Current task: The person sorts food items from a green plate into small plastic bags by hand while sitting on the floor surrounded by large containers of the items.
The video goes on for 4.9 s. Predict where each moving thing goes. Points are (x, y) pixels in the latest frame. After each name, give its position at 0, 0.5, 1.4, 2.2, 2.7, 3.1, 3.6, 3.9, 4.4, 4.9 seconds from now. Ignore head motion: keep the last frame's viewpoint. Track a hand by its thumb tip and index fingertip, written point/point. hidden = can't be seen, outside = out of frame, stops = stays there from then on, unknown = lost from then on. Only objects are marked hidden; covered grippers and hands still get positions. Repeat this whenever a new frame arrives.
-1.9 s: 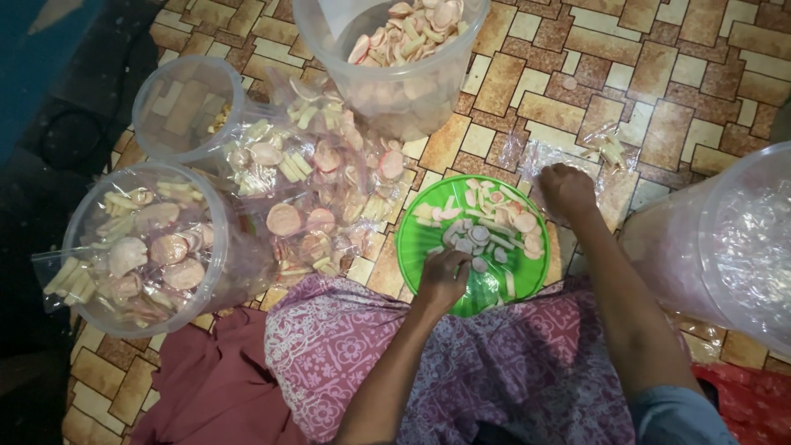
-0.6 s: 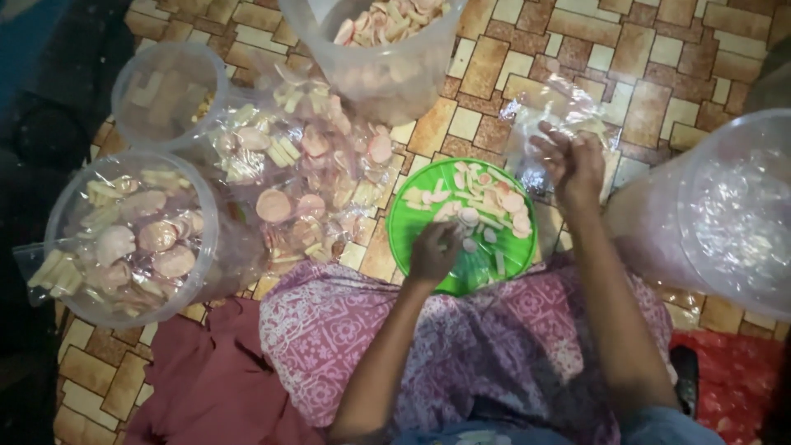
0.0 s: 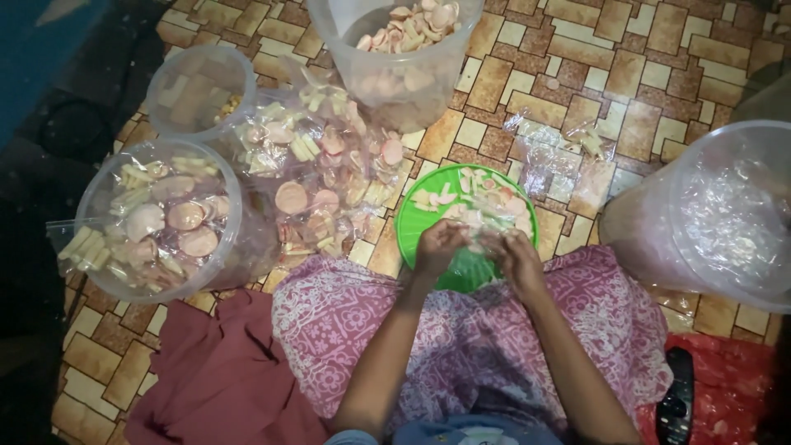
small clear plastic bag: (480, 235) (472, 243) (466, 244) (471, 255) (475, 264) (476, 261) (476, 260) (475, 262) (466, 243) (468, 242)
left hand: (464, 236)/(463, 228) (458, 234)/(456, 227) (440, 223)/(439, 220) (459, 237)/(463, 232) (477, 252)/(473, 247) (473, 248)/(468, 249) (471, 253)/(465, 254) (474, 248)/(466, 253) (453, 236)/(446, 208) (462, 243)/(444, 203)
right hand: (508, 234)/(510, 235) (500, 238)/(499, 231) (494, 237)/(495, 237) (483, 246)/(486, 241) (473, 249)/(477, 247) (475, 250)/(481, 247) (483, 254)/(476, 254) (479, 256)/(476, 252) (484, 254)/(488, 239) (490, 246)/(492, 237)

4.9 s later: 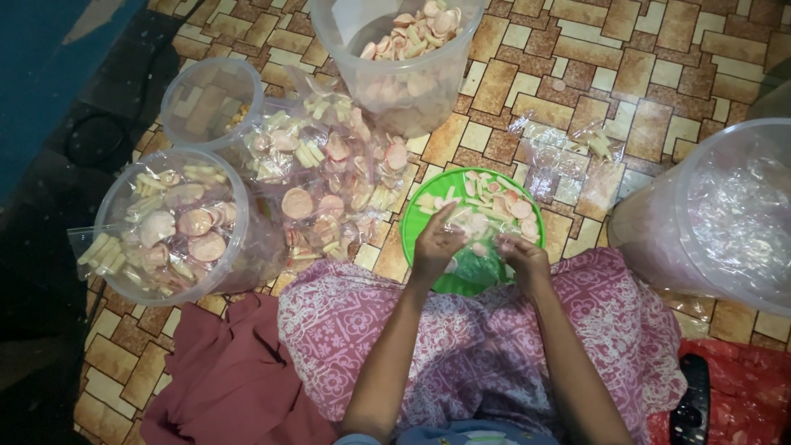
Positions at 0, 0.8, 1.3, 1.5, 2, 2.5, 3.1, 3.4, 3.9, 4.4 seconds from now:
small clear plastic bag: (476, 242) (479, 258) (479, 263) (478, 264) (476, 264) (478, 263) (477, 265) (473, 255) (465, 246) (465, 246)
left hand: (469, 243)/(451, 203) (476, 254)/(477, 240) (480, 256)/(479, 243) (480, 256)/(479, 246) (477, 253)/(475, 242) (480, 260)/(478, 243) (476, 257)/(476, 252) (465, 243)/(463, 243) (456, 237)/(455, 235) (457, 236)/(455, 234)
right hand: (498, 246)/(501, 236) (493, 256)/(491, 245) (494, 261)/(487, 250) (492, 262)/(486, 255) (490, 262)/(486, 262) (491, 264)/(488, 263) (484, 265)/(482, 264) (489, 256)/(487, 249) (479, 264)/(480, 244) (482, 259)/(484, 247)

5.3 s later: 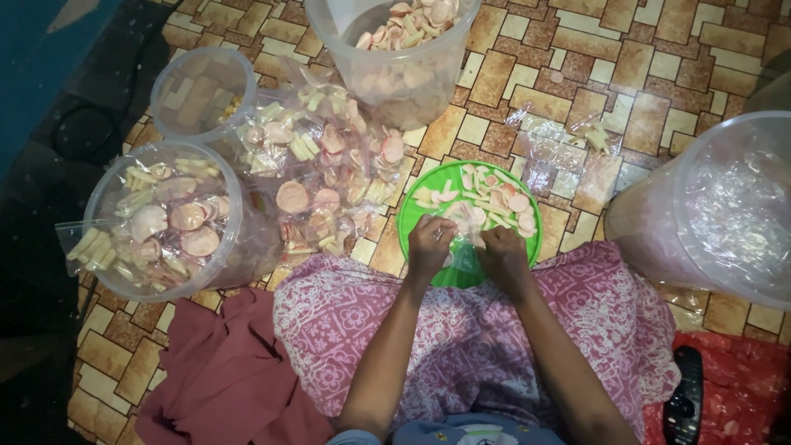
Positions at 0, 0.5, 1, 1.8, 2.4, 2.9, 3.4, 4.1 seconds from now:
small clear plastic bag: (462, 240) (457, 231) (441, 226) (424, 219) (425, 227) (424, 228) (426, 230) (434, 235)
left hand: (457, 230)/(455, 228) (444, 225)/(442, 223) (421, 222)/(421, 217) (404, 209)/(401, 203) (403, 217)/(403, 213) (403, 221)/(401, 217) (408, 225)/(407, 218) (412, 229)/(412, 222)
right hand: (475, 251)/(481, 237) (482, 245)/(482, 228) (485, 243)/(490, 225) (486, 232)/(488, 220) (454, 232)/(453, 217) (449, 212)/(447, 203) (465, 243)/(462, 231) (484, 250)/(487, 239)

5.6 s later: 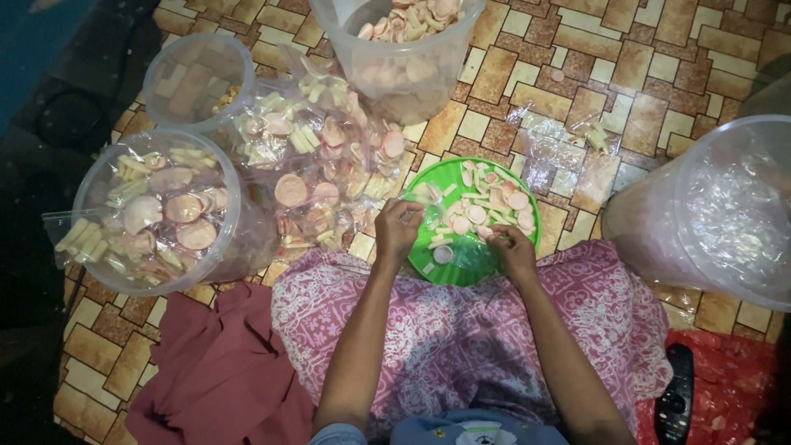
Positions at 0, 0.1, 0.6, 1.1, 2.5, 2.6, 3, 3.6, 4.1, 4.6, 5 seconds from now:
right hand: (490, 236)/(493, 226) (489, 239)/(492, 228) (488, 237)/(491, 225) (493, 235)/(496, 225) (490, 235)/(493, 225) (490, 235)/(493, 225) (491, 235)/(494, 225) (490, 235)/(493, 226) (492, 236)/(494, 226) (467, 267)/(460, 257) (398, 394)/(388, 383)

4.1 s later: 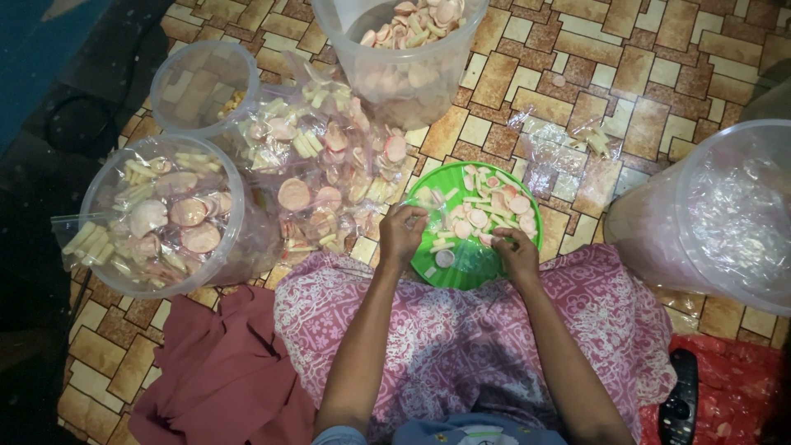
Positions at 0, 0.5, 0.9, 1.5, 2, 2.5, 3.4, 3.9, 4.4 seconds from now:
small clear plastic bag: (445, 225) (445, 225) (445, 224) (446, 220) (446, 221) (452, 223) (458, 233) (464, 239) (464, 238)
left hand: (427, 220)/(426, 215) (427, 221)/(427, 216) (425, 219)/(427, 215) (426, 218)/(428, 212) (427, 219)/(429, 214) (435, 219)/(436, 214) (441, 226)/(442, 221) (445, 234)/(447, 229) (445, 233)/(447, 228)
right hand: (493, 239)/(495, 229) (468, 270)/(461, 260) (399, 397)/(389, 386) (521, 275)/(521, 256) (553, 219)/(551, 215) (547, 224)/(545, 219) stops

